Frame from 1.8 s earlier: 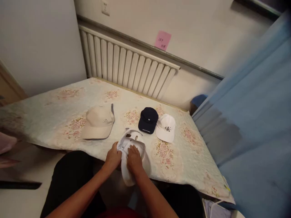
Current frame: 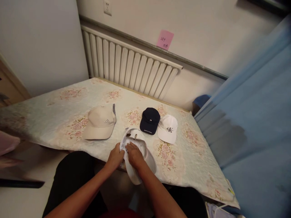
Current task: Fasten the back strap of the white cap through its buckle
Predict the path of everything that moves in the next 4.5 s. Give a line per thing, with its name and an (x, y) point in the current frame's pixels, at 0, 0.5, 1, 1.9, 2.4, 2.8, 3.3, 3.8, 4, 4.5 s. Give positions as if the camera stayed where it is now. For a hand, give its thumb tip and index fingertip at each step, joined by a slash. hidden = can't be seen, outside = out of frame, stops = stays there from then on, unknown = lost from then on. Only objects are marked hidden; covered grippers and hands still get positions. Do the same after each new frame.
white cap with metal strap buckle: (136, 154) (135, 155) (135, 154) (135, 158) (134, 160) stops
left hand: (122, 150)/(123, 144) (122, 148)/(122, 145) (123, 139)/(121, 132) (129, 136)/(131, 135) (133, 142)/(135, 140) (133, 142)/(134, 140) (134, 142)/(134, 137) (132, 137)/(134, 135) (133, 136)/(135, 135) (132, 139)/(130, 142)
right hand: (129, 152)/(125, 146) (127, 146)/(127, 140) (133, 135)/(131, 137) (138, 139)/(137, 140) (139, 138)/(137, 140) (135, 141)/(135, 142) (135, 141)/(136, 141) (138, 140)/(137, 142) stops

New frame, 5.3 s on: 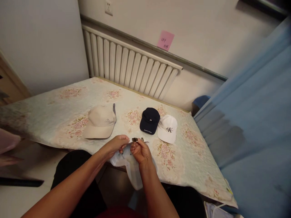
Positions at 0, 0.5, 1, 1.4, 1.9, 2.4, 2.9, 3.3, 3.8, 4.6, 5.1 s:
left hand: (131, 141)/(128, 144) (133, 141)/(130, 144) (137, 139)/(133, 146) (132, 143)/(129, 147) (133, 143)/(130, 147) (132, 143)/(129, 147) (133, 144)/(130, 148) stops
right hand: (137, 138)/(138, 140) (137, 139)/(137, 140) (135, 140)/(136, 141) (136, 140)/(137, 141) (136, 140)/(137, 141) (136, 141)/(136, 142) (135, 141)/(136, 142) (134, 142)/(135, 143) (135, 142)/(134, 144) (134, 144)/(134, 147) (134, 143)/(134, 147)

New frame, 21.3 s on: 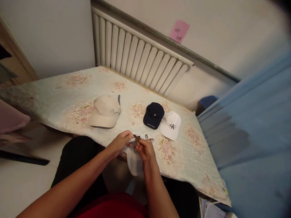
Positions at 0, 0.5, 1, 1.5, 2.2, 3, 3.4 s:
white cap with metal strap buckle: (135, 154) (135, 153) (136, 153) (136, 153) (137, 147) (135, 136) (137, 138)
left hand: (135, 135)/(133, 139) (130, 128)/(129, 131) (133, 134)/(134, 135) (131, 152)/(135, 151) (137, 131)/(136, 133) (141, 115)/(138, 118) (143, 121)/(141, 124)
right hand: (138, 139)/(140, 144) (139, 135)/(139, 142) (141, 135)/(140, 141) (140, 135)/(140, 142) (145, 130)/(145, 136) (146, 123)/(148, 127) (148, 125)/(150, 127)

